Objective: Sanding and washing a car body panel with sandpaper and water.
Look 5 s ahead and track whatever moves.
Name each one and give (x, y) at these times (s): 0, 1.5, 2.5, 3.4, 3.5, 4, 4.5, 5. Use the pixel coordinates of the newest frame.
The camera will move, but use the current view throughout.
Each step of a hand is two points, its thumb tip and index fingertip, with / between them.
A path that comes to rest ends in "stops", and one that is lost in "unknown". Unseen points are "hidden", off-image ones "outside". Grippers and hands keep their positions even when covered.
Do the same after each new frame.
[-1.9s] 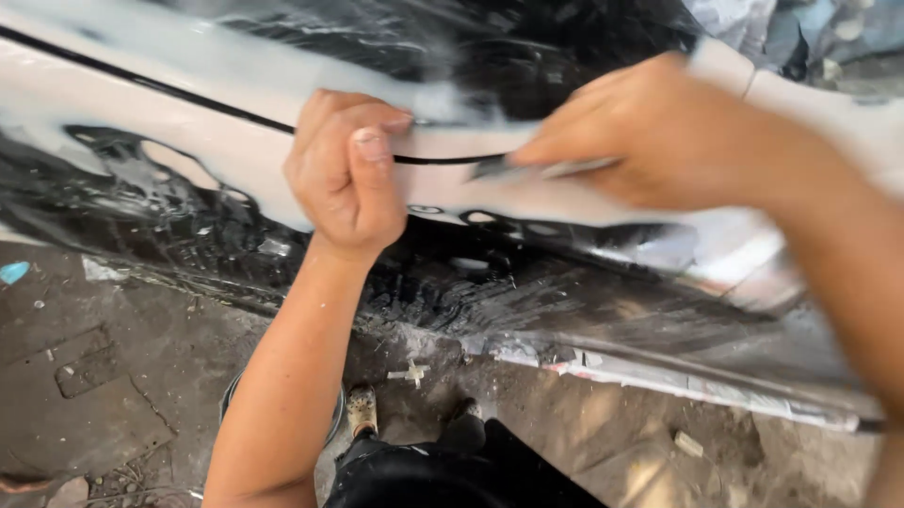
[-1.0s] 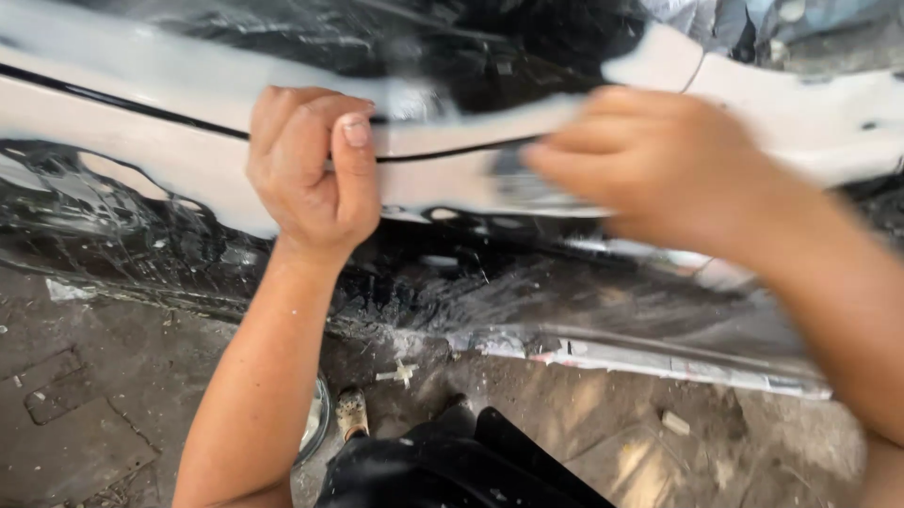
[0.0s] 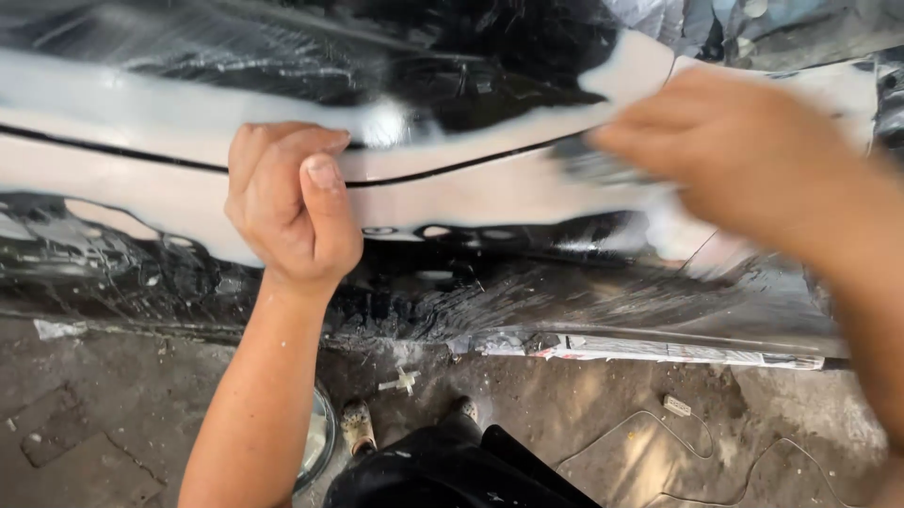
folded dark grey sandpaper with thin backing: (610, 159) (654, 368) (738, 238) (733, 156) (745, 165) (766, 170) (711, 68) (695, 102)
left hand: (326, 153)/(338, 141) outside (677, 293)/(731, 185) (672, 209)/(706, 110) (686, 208)/(712, 110) (714, 207)/(746, 89) (687, 142)/(680, 79) (691, 139)/(691, 92)
right hand: (642, 176)/(580, 146) (680, 415)/(644, 337) (697, 405)/(728, 227) (739, 104)/(746, 73) (768, 95)/(748, 63) (748, 131)/(748, 72) (749, 46)/outside (715, 75)/(720, 47)

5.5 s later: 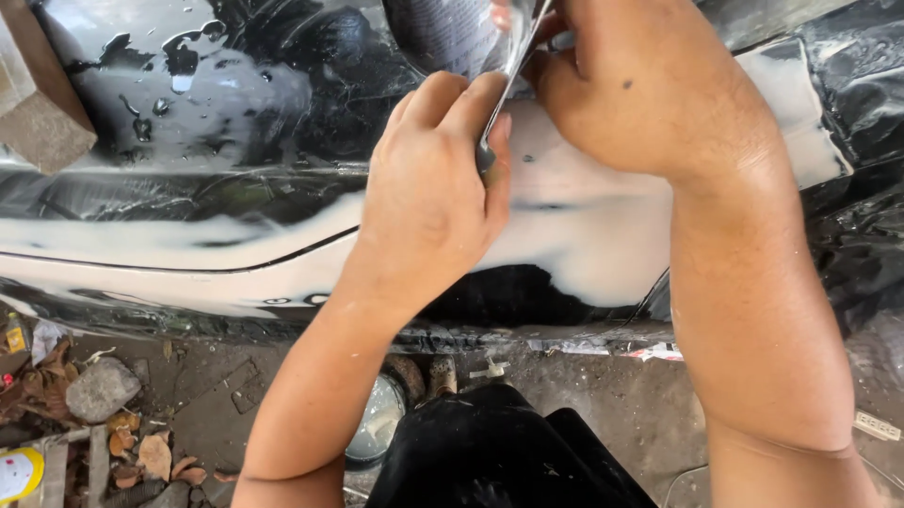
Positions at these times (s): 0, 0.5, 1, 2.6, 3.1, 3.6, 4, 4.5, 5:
folded dark grey sandpaper with thin backing: (511, 71) (494, 81) (528, 64) (544, 47) (549, 60) (554, 74) (557, 85) (509, 104) (519, 12)
left hand: (490, 126)/(483, 89) (489, 127)/(476, 128) (502, 142)/(496, 117) (517, 107)/(513, 78) unknown
right hand: (548, 53)/(521, 10) (607, 28)/outside (569, 244)/(581, 223) (513, 176)/(571, 87) (472, 248)/(484, 168) (477, 244)/(498, 160) (523, 182)/(580, 93) (538, 168)/(619, 20) (536, 166)/(624, 13)

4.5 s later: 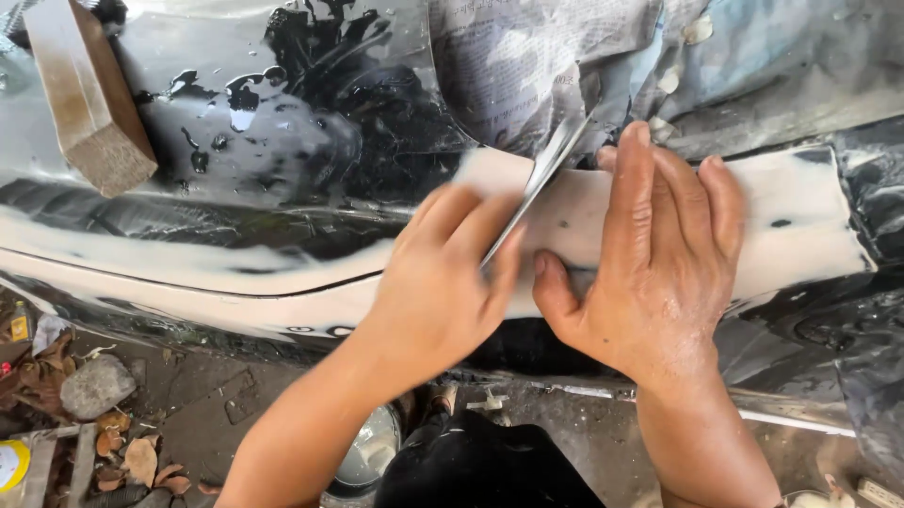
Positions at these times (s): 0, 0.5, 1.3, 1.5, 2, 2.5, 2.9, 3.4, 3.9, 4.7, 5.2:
folded dark grey sandpaper with thin backing: (540, 181) (560, 105) (677, 355) (599, 341) (575, 338) (579, 311) (580, 315) (541, 317) (534, 336) (601, 262) (608, 298)
left hand: (522, 223)/(522, 187) (551, 155)/(543, 130) (493, 369)/(493, 304) (478, 346)/(468, 291) (495, 339)/(482, 259) (481, 344)/(464, 264) (484, 364)/(478, 314) (480, 364)/(467, 333) (483, 375)/(470, 355) (494, 380)/(484, 346) (493, 376)/(485, 335)
right hand: (559, 239)/(650, 126) (557, 238)/(655, 123) (690, 367)/(667, 284) (657, 347)/(587, 290) (634, 347)/(541, 279) (646, 306)/(528, 258) (653, 333)/(542, 262) (599, 336)/(513, 261) (595, 337)/(512, 267) (624, 305)/(554, 229) (662, 305)/(554, 244)

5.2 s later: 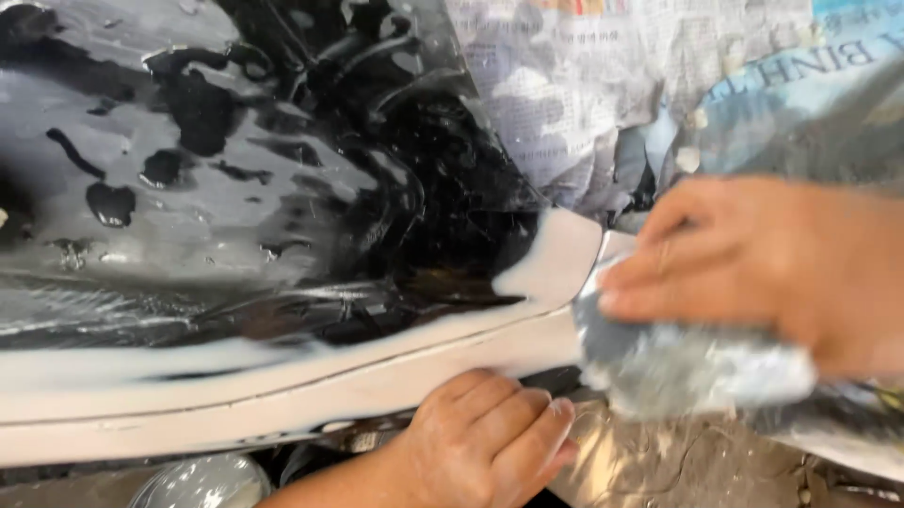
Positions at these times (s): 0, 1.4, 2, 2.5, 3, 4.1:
folded dark grey sandpaper with thin backing: (678, 339) (692, 332) (666, 366) outside (886, 152) (712, 249)
left hand: (564, 440)/(562, 402) (565, 438)/(565, 401) (555, 430)/(555, 379) (599, 404)/(603, 320) (760, 488)/(796, 376) (738, 283)/(707, 239)
right hand: (723, 338)/(611, 283) (718, 296)/(619, 299) (727, 283)/(610, 280) (892, 273)/(833, 198) (849, 190)/(834, 123) unknown

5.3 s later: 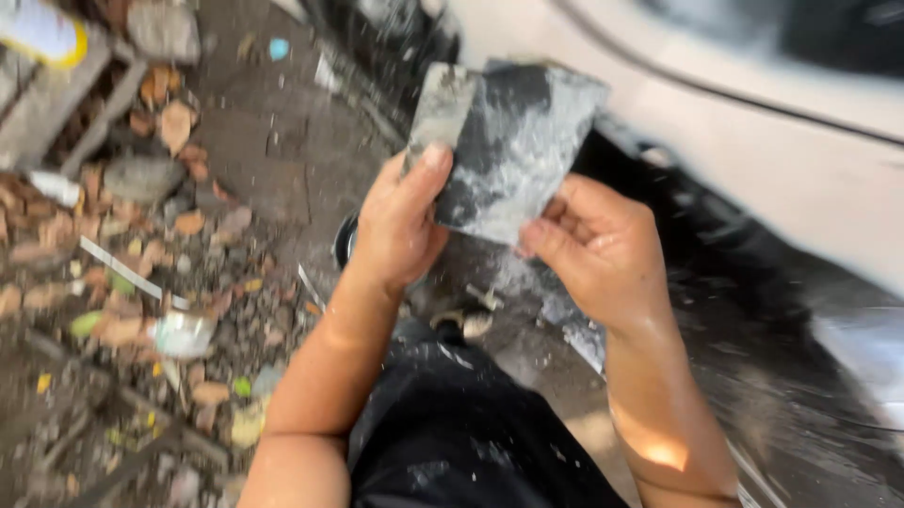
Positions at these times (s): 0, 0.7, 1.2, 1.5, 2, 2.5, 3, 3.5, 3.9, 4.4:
folded dark grey sandpaper with thin backing: (506, 150) (350, 245) (372, 231) (378, 216) (405, 208) (393, 223) (396, 227) (392, 231) (392, 205) (386, 185)
pale wet sponge: hidden (397, 252) (385, 229) (355, 204) (370, 203) (430, 182) (586, 151) outside (433, 198) (440, 237)
left hand: (421, 141)/(473, 128) (346, 244)/(341, 240) (357, 231)/(355, 231) (383, 222)/(384, 220) (386, 215)/(396, 214) (392, 227)/(393, 221) (388, 230)/(386, 221) (387, 241)/(388, 229) (382, 213)/(382, 204) (374, 195)/(377, 191)
right hand: (521, 222)/(513, 200) (384, 256)/(404, 229) (378, 235)/(390, 230) (358, 215)/(376, 190) (357, 218)/(379, 206) (412, 199)/(442, 180) unknown

